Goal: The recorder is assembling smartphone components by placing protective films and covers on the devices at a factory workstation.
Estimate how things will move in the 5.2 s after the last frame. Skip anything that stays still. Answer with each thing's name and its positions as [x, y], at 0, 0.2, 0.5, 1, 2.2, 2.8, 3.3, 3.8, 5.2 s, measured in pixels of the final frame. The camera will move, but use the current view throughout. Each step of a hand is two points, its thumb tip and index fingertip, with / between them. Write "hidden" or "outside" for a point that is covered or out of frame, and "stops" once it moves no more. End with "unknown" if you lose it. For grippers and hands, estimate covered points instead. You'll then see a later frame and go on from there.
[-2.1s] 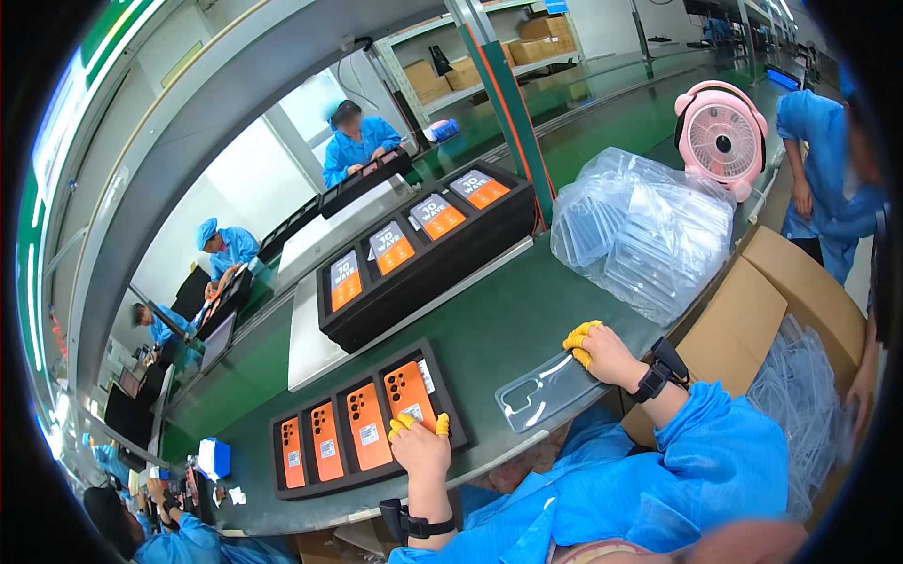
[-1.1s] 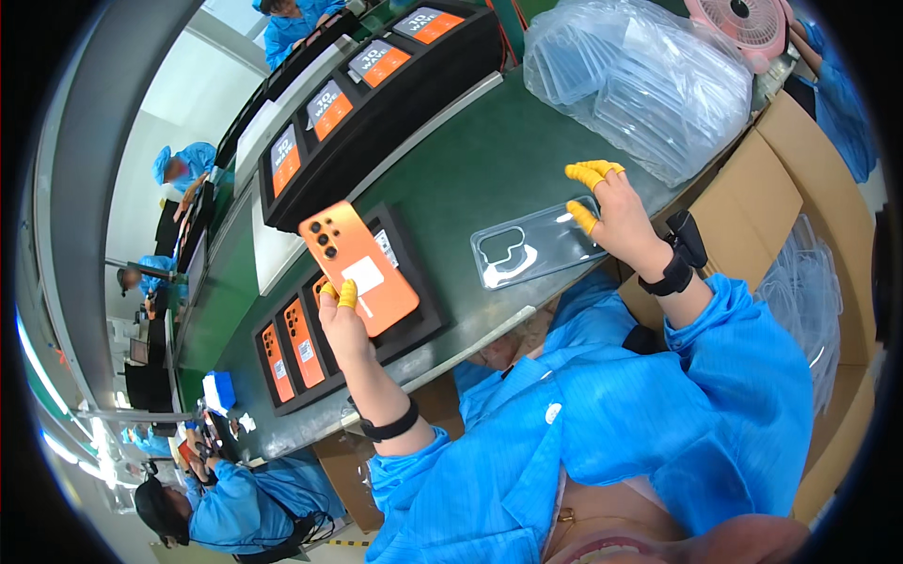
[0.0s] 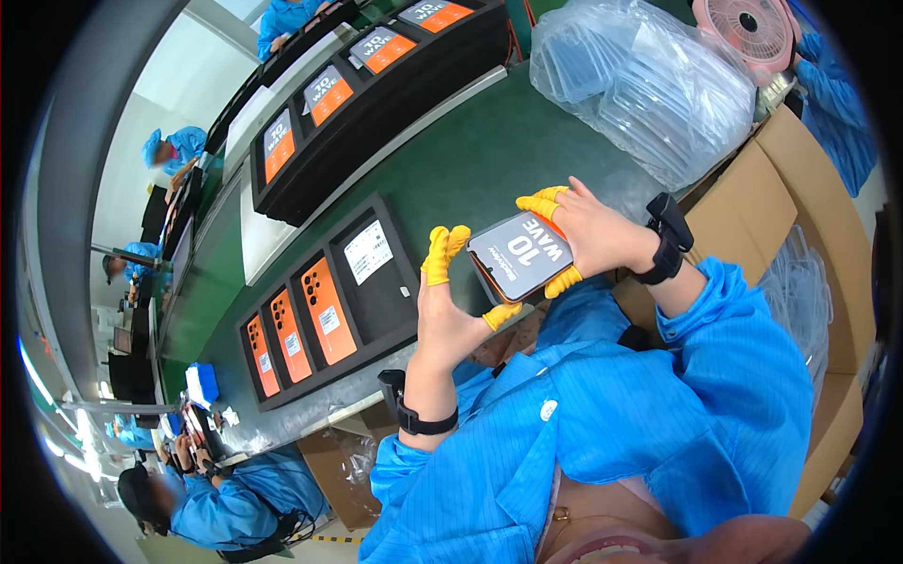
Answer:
orange smartphone: [525, 254] [518, 248] [516, 249] [519, 253] [358, 283] [374, 278] stops
orange smartphone: [327, 310] [327, 310] [327, 310] [327, 310] [327, 310] [325, 312] [292, 313] [549, 185] [514, 252]
clear phone case: [525, 254] [518, 246] [516, 247] [519, 251] [358, 283] [374, 278] stops
clear phone case: hidden hidden hidden hidden [654, 120] [582, 173] [556, 228] [556, 228] [514, 250]
left hand: [518, 308]/[447, 229] [521, 326]/[448, 235] [505, 285]/[481, 270] [490, 280]/[469, 266] [347, 311]/[365, 311] [330, 333]/[316, 344] [288, 330]/[294, 317] [510, 278]/[471, 215] [501, 285]/[470, 269]
right hand: [555, 295]/[526, 207] [530, 276]/[534, 188] [527, 290]/[536, 187] [535, 256]/[542, 214] [670, 115]/[675, 98] [606, 141]/[606, 132] [524, 222]/[526, 184] [560, 205]/[565, 180] [527, 273]/[526, 193]

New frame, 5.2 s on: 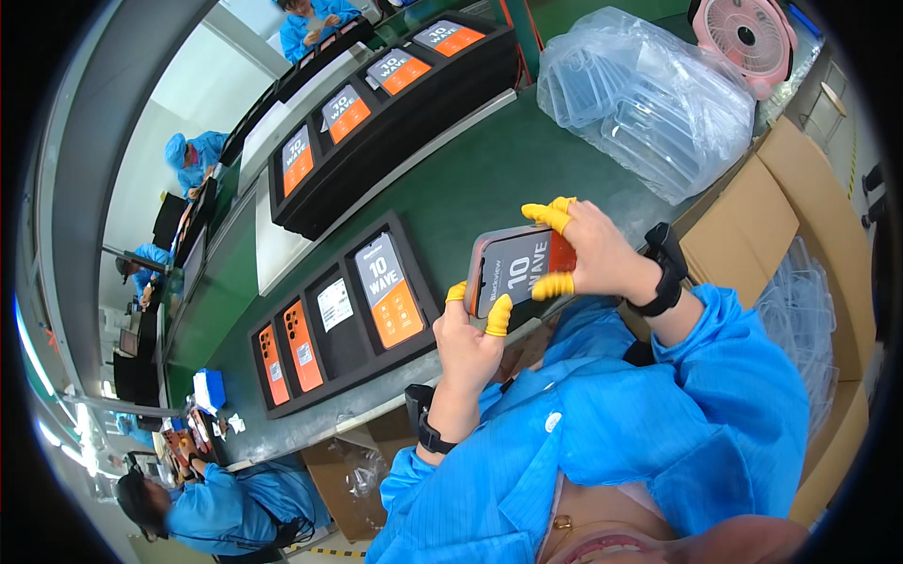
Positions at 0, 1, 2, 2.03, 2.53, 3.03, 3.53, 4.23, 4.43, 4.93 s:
orange smartphone: [523, 266] [509, 279] [484, 282] [469, 285] [329, 332] [330, 314] [335, 320] stops
orange smartphone: [302, 347] [302, 347] [302, 347] [302, 347] [302, 347] [302, 347] [303, 338] [490, 261] [542, 204] [538, 264]
clear phone case: [523, 265] [510, 277] [486, 281] [472, 284] [330, 332] [330, 314] [334, 322] stops
clear phone case: hidden hidden hidden hidden hidden hidden hidden [615, 234] [615, 234] [537, 249]
left hand: [511, 298]/[481, 283] [486, 297]/[461, 282] [508, 319]/[506, 306] [500, 321]/[498, 308] [329, 361]/[339, 365] [348, 342]/[319, 325] [302, 349]/[295, 355] [412, 284]/[418, 275] [493, 295]/[445, 251] [520, 310]/[474, 254]
right hand: [536, 287]/[535, 211] [525, 286]/[543, 247] [499, 302]/[496, 256] [491, 306]/[490, 258] [541, 279]/[543, 245] [628, 170]/[639, 141] [617, 178]/[613, 170] [448, 256]/[454, 242] [494, 240]/[495, 214] [560, 293]/[534, 257]

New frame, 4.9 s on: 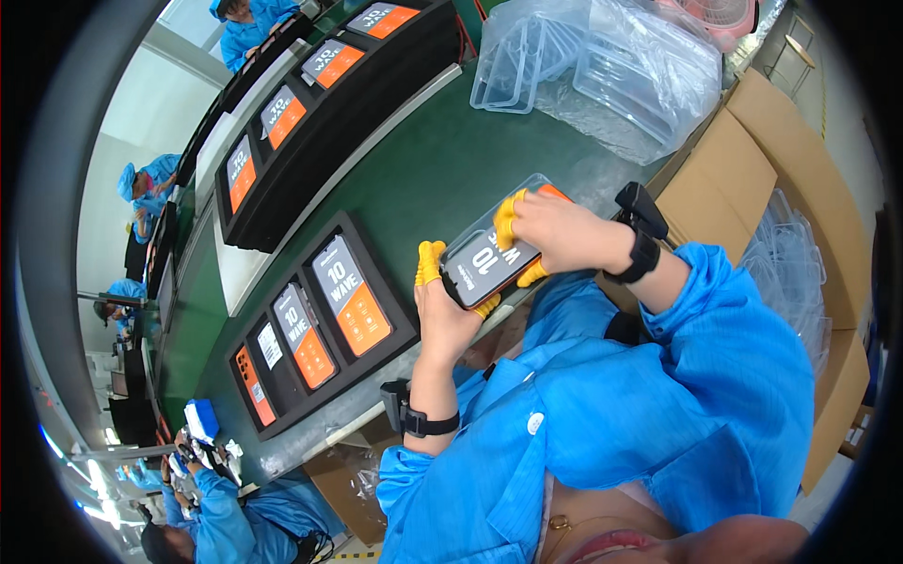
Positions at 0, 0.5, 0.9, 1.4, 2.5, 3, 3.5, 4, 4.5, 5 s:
orange smartphone: [501, 251] [468, 265] [455, 283] [454, 271] [332, 333] [270, 357] [274, 367] stops
orange smartphone: [254, 385] [254, 385] [254, 385] [254, 385] [254, 385] [254, 385] [254, 380] [223, 386] [404, 249] [509, 263]
clear phone case: [498, 235] [467, 264] [453, 283] [456, 271] [331, 334] [270, 357] [274, 367] stops
clear phone case: hidden hidden hidden hidden hidden hidden hidden [602, 92] [506, 245] [502, 242]
left hand: [491, 297]/[434, 245] [488, 324]/[412, 266] [461, 310]/[439, 295] [428, 297]/[411, 289] [339, 376]/[380, 363] [264, 378]/[280, 392] [253, 389]/[256, 393] [226, 394]/[228, 388] [403, 285]/[398, 262] [488, 304]/[436, 246]
right hand: [531, 275]/[498, 240] [501, 282]/[488, 199] [491, 299]/[476, 206] [483, 289]/[477, 228] [490, 273]/[482, 210] [547, 202]/[549, 168] [587, 111]/[589, 84] [617, 113]/[615, 109] [498, 247]/[486, 219] [536, 268]/[529, 253]

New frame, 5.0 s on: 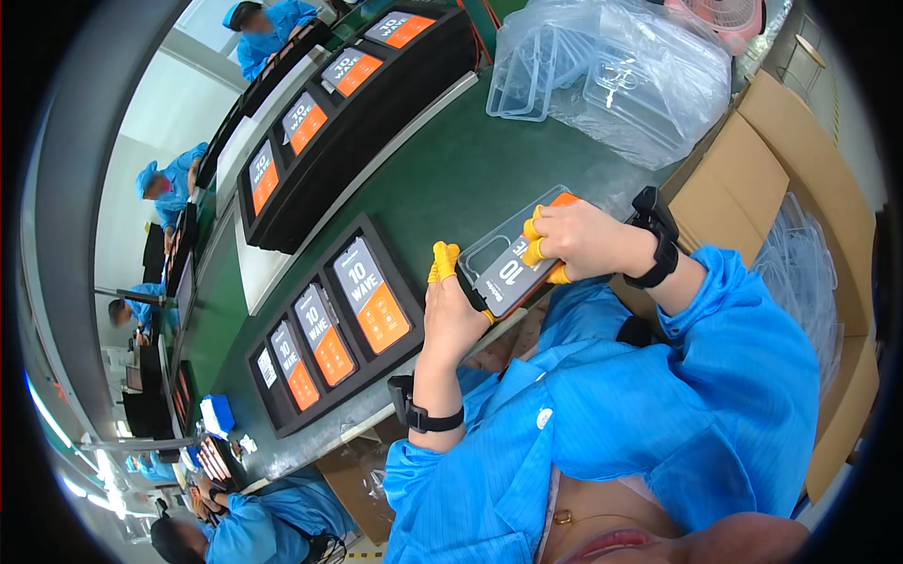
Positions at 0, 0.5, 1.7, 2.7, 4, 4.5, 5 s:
orange smartphone: [371, 293] [371, 293] [371, 293] [371, 293] [381, 30] [388, 19] [388, 19]
orange smartphone: [323, 334] [323, 334] [323, 334] [323, 334] [333, 79] [334, 67] [334, 67]
orange smartphone: [292, 365] [292, 365] [292, 365] [292, 365] [285, 132] [285, 122] [285, 122]
orange smartphone: [519, 265] [493, 268] [501, 271] [275, 383] [247, 182] [249, 175] [249, 175]
clear phone case: [514, 245] [495, 263] [510, 261] [275, 383] hidden hidden hidden
black foam tray: [332, 329] [332, 329] [332, 329] [332, 329] [314, 102] [317, 94] [317, 94]
left hand: [501, 306]/[451, 249] [513, 338]/[406, 261] [555, 339]/[531, 289] [268, 408]/[260, 403] [232, 224]/[238, 223] [466, 246]/[448, 208] [650, 295]/[670, 251]
right hand: [547, 270]/[539, 256] [520, 295]/[498, 209] [514, 315]/[509, 234] [500, 232]/[487, 192] [424, 3]/outside [584, 179]/[579, 130] unknown

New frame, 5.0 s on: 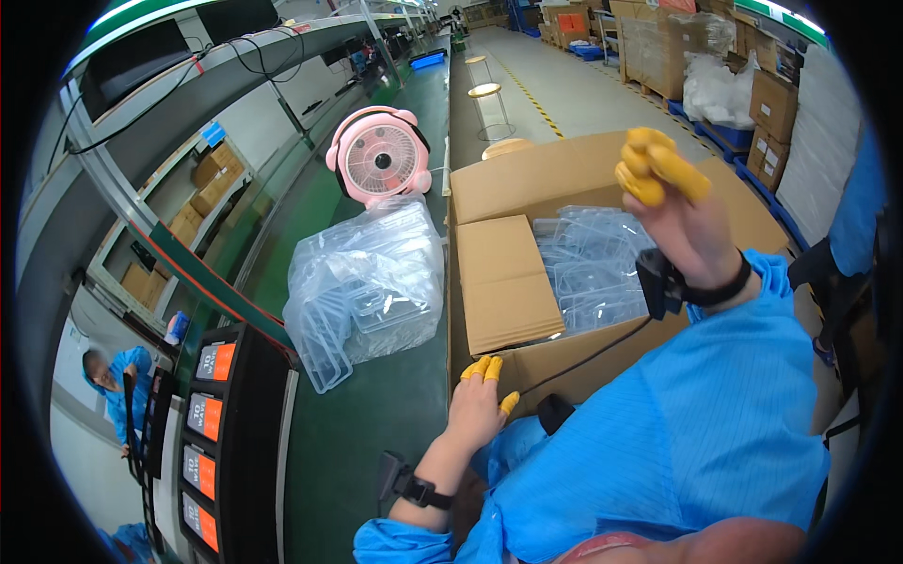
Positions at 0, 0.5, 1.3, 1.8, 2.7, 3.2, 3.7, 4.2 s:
cardboard box of clear cases: [600, 261] [600, 261] [606, 276] [605, 283] [615, 272] [600, 273] [601, 258] [572, 264]
left hand: [513, 395]/[494, 361] [512, 446]/[515, 438] [532, 447]/[531, 439] [502, 458]/[497, 459] [513, 436]/[511, 416] [558, 341]/[541, 312] [575, 285]/[568, 250] [449, 299]/[438, 280]
right hand: [657, 145]/[627, 135] [500, 270]/[477, 253] [671, 249]/[674, 248] [535, 393]/[527, 390] [710, 227]/[719, 218] [729, 266]/[745, 259] [742, 277]/[753, 273] [748, 283]/[754, 282]

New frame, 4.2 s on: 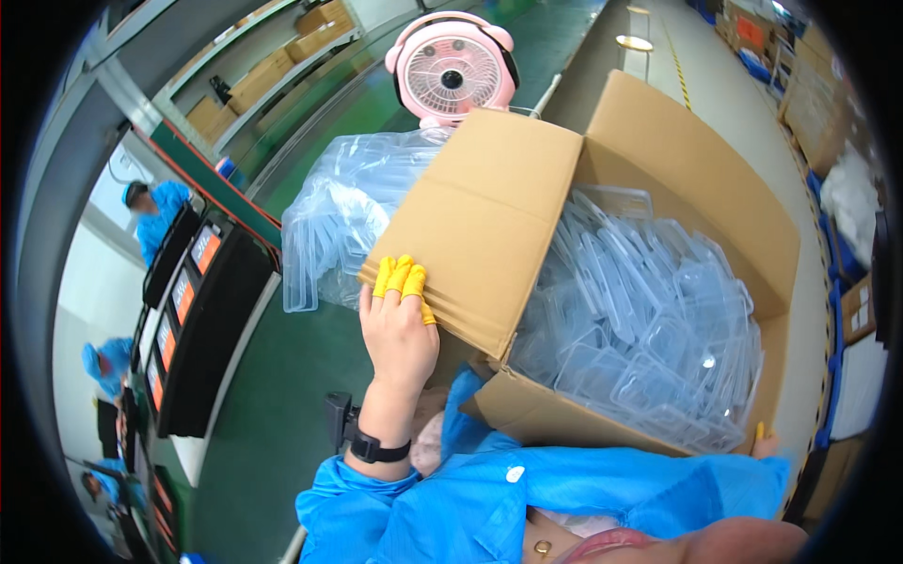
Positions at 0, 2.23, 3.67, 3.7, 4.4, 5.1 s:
cardboard box of clear cases: [614, 296] [544, 330] [341, 396] [341, 396] [341, 396] hidden
black foam tray with three phones: [164, 513] [164, 513] [164, 513] [164, 513] [164, 513] [161, 470]
left hand: [416, 300]/[414, 272] [218, 473]/[210, 480] [295, 425]/[296, 401] [304, 418]/[317, 388] [245, 443]/[227, 421] [186, 445]/[183, 448]
right hand: [762, 427]/[767, 429] [511, 430]/[505, 424] [259, 341]/[244, 336] [242, 361]/[227, 357] [261, 378]/[257, 370] [339, 382]/[330, 339]

